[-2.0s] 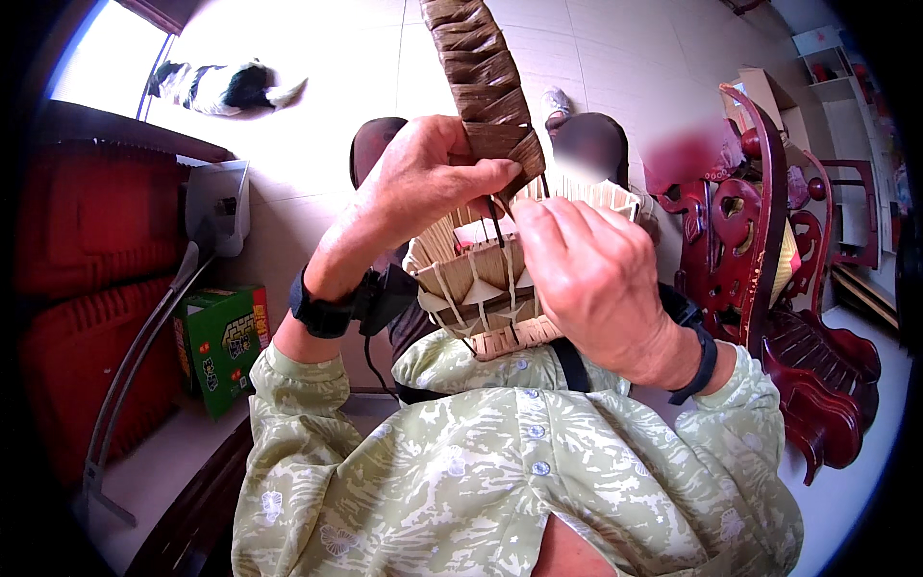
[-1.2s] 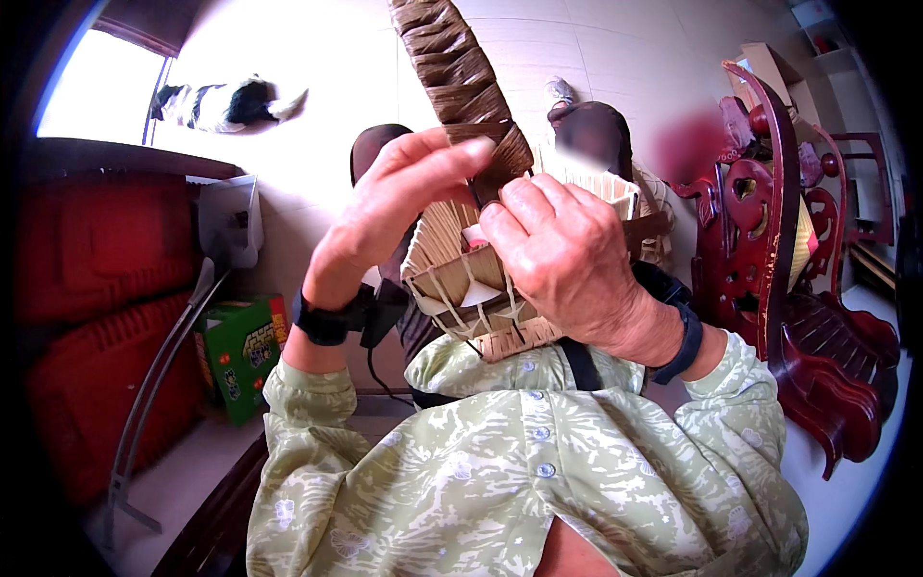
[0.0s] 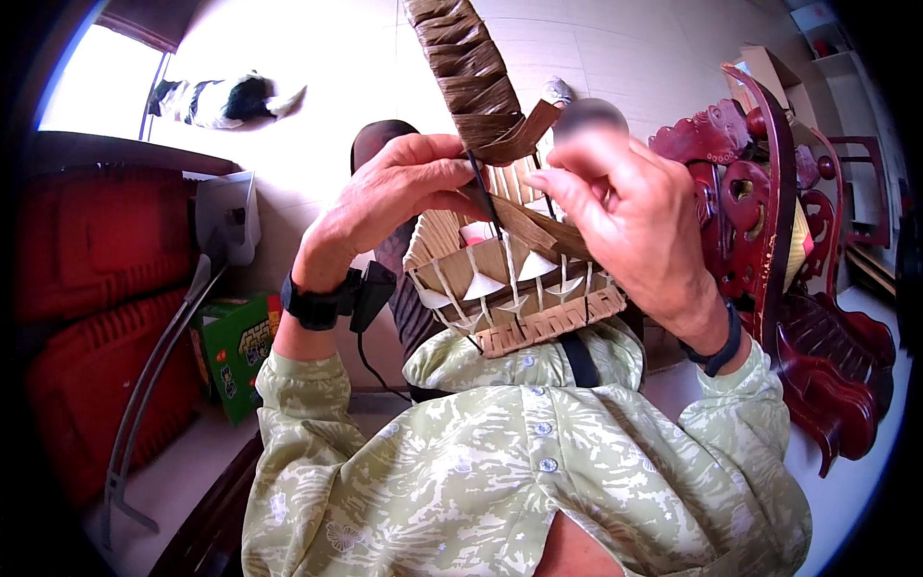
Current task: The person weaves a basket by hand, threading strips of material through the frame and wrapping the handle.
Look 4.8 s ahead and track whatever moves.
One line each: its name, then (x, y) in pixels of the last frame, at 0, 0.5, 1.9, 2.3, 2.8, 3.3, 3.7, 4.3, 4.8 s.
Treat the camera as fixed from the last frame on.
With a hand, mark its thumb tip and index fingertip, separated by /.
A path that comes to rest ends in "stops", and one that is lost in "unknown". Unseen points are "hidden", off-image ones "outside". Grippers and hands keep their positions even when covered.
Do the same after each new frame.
woven basket with brown wrapped handle: (512, 260) (518, 271) (543, 240) (541, 240) (543, 238) (525, 243) (487, 259) (455, 270) (516, 205)
long brown weaving strip: (537, 127) (531, 118) (646, 108) (614, 62) (557, 63) (491, 129) (457, 131) (459, 150) (625, 256)
short brown weaving strip: (537, 228) (539, 234) (553, 115) (594, 171) (501, 217) (472, 234) (402, 227) (404, 287) (412, 263)
left hand: (470, 166)/(496, 156) (478, 180)/(500, 154) (476, 140)/(465, 109) (508, 159)/(487, 127) (487, 171)/(444, 158) (434, 151)/(439, 140) (432, 148)/(436, 136) (438, 141)/(445, 154) (445, 140)/(441, 153)
right hand: (525, 190)/(566, 172) (520, 145)/(539, 149) (608, 128)/(607, 114) (619, 75)/(616, 81) (569, 79)/(576, 100) (511, 124)/(537, 117) (484, 135)/(496, 135) (467, 182)/(476, 175) (459, 238)/(463, 228)

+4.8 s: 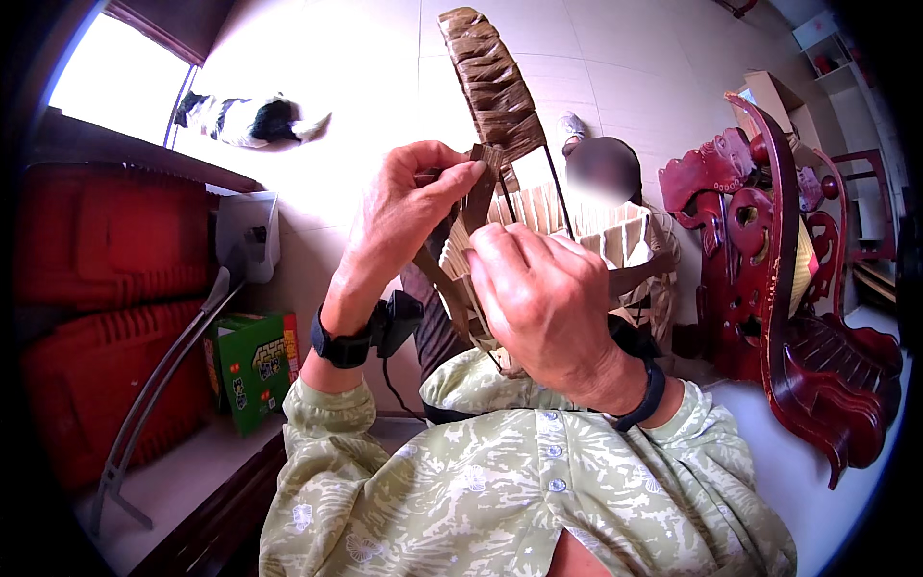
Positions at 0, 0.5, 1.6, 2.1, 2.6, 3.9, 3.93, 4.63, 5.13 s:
woven basket with brown wrapped handle: (537, 231) (536, 234) (552, 231) (549, 239) (541, 254) (532, 284) (533, 285) (547, 286) (531, 280)
long brown weaving strip: (635, 274) (625, 284) (616, 286) (617, 278) (624, 280) (621, 265) (623, 266) (627, 253) hidden
short brown weaving strip: (440, 281) (430, 278) (435, 269) (426, 276) (443, 174) (415, 306) (416, 307) (443, 158) (634, 120)
left hand: (475, 170)/(469, 182) (472, 171)/(463, 179) (485, 156)/(480, 154) (487, 167)/(469, 168) (478, 171)/(471, 157) (478, 165)/(474, 164) (478, 163)/(474, 164) (471, 181)/(473, 156) (475, 123)/(494, 168)
right hand: (485, 259)/(490, 248) (479, 264)/(483, 252) (453, 232)/(465, 221) (466, 223)/(463, 212) (474, 233)/(474, 209) (449, 261)/(475, 172) (450, 258)/(475, 172) (451, 232)/(467, 215) (555, 143)/(576, 146)

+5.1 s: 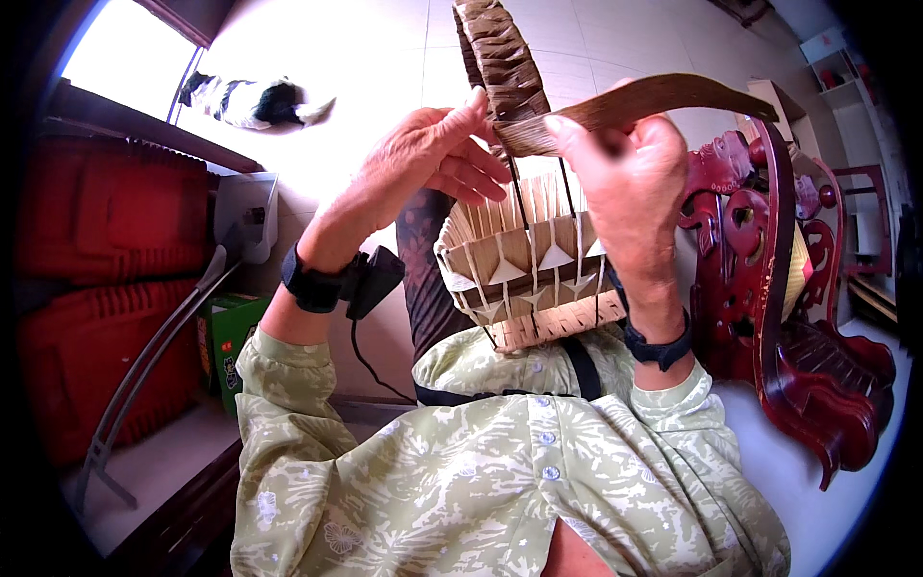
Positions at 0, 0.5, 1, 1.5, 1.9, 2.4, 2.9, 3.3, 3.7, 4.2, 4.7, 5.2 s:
long brown weaving strip: hidden hidden hidden hidden hidden hidden hidden hidden hidden (610, 248) (605, 266) (598, 281)
short brown weaving strip: (635, 101) (628, 100) (592, 126) (542, 144) (542, 151) (540, 158) (543, 155) (545, 156) (580, 214) (572, 251) (564, 229) (558, 261)
left hand: (483, 96)/(498, 145) (519, 125)/(531, 134) (511, 128)/(522, 141) (511, 138)/(523, 149) (512, 149)/(517, 154) (524, 156)/(525, 149) (522, 153)/(523, 143) (522, 151)/(521, 145) (517, 151)/(516, 142) (509, 156)/(511, 146) (515, 162)/(516, 150) (514, 174)/(514, 159)
right hand: (559, 118)/(578, 123) (583, 103)/(594, 110) (637, 95)/(643, 82) (537, 118)/(562, 117) (565, 145)/(588, 161) (558, 163)/(576, 171) (550, 163)/(574, 177) (554, 173)/(571, 178) (568, 139)/(571, 159) (530, 137)/(515, 172) (535, 168)/(525, 194) (536, 193)/(536, 198)

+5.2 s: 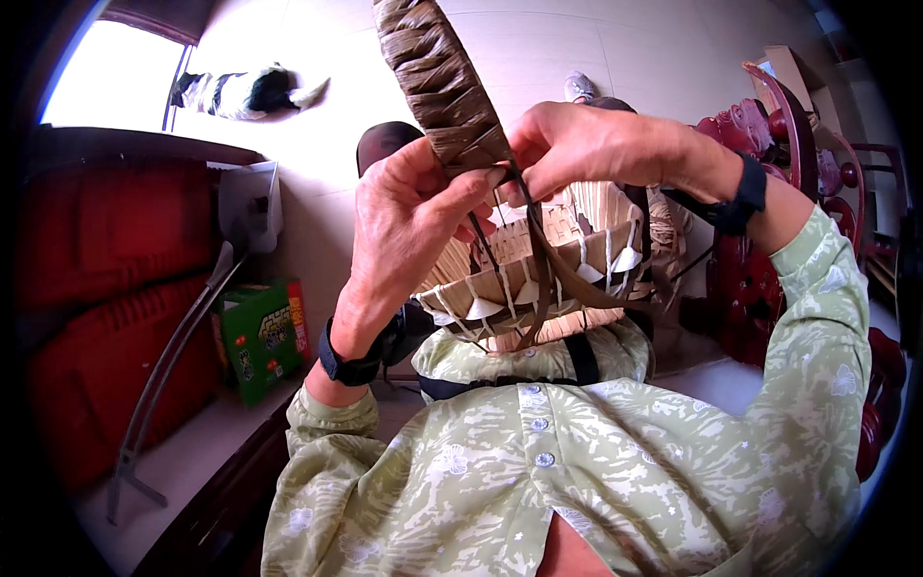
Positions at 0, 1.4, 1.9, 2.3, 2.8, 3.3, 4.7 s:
woven basket with brown wrapped handle: (526, 263) (534, 253) (528, 252) (524, 248) (527, 247) (525, 241) (514, 245)
long brown weaving strip: (584, 288) (690, 102) (544, 141) (532, 135) (532, 133) (531, 129) (505, 130)
short brown weaving strip: (541, 267) (622, 144) hidden hidden hidden hidden hidden
left hand: (486, 176)/(488, 156) (489, 151)/(487, 145) (487, 150)/(453, 128) (475, 159)/(465, 123) (480, 145)/(467, 124) (478, 135)/(473, 102) (467, 108)/(485, 114)

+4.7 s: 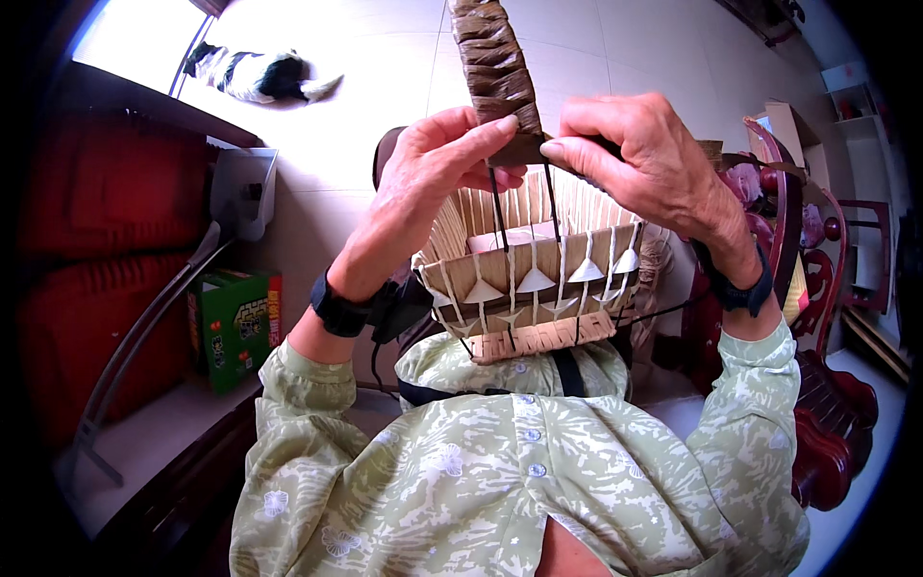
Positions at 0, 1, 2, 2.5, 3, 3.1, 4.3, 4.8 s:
woven basket with brown wrapped handle: (528, 257) (500, 286) (507, 264) (507, 274) (506, 264) (506, 264) (521, 275) (520, 277)
long brown weaving strip: (537, 149) (529, 173) (544, 170) (519, 227) (557, 256) (558, 253) (480, 211) (460, 227)
left hand: (507, 122)/(517, 132) (486, 190)/(496, 196) (509, 181)/(520, 186) (505, 178)/(521, 181) (505, 163)/(526, 166) (502, 164)/(529, 166) (386, 148)/(399, 163) (369, 175)/(374, 193)
right hand: (557, 146)/(585, 145) (512, 244)/(525, 229) (527, 226)/(533, 216) (532, 223)/(552, 221) (558, 241)/(580, 215) (555, 281)/(589, 245) (641, 241)/(651, 214) (634, 365)/(632, 320)

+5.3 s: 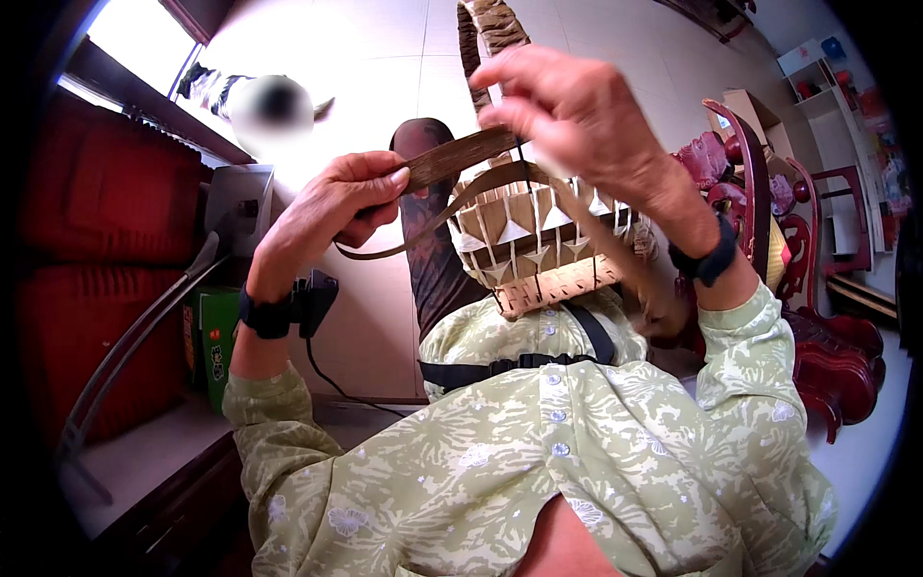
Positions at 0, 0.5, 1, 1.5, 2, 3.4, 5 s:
long brown weaving strip: (454, 156) (410, 185) (337, 163) (297, 186) (366, 202) (460, 154) (496, 204)
left hand: (403, 174)/(412, 186) (343, 221)/(382, 201) (228, 176)/(223, 168) unknown
right hand: (484, 121)/(477, 90) (475, 171)/(471, 137) (465, 170)/(469, 140) (466, 166)/(468, 136) (472, 170)/(466, 150) (521, 168)/(531, 150) (539, 152)/(549, 152)

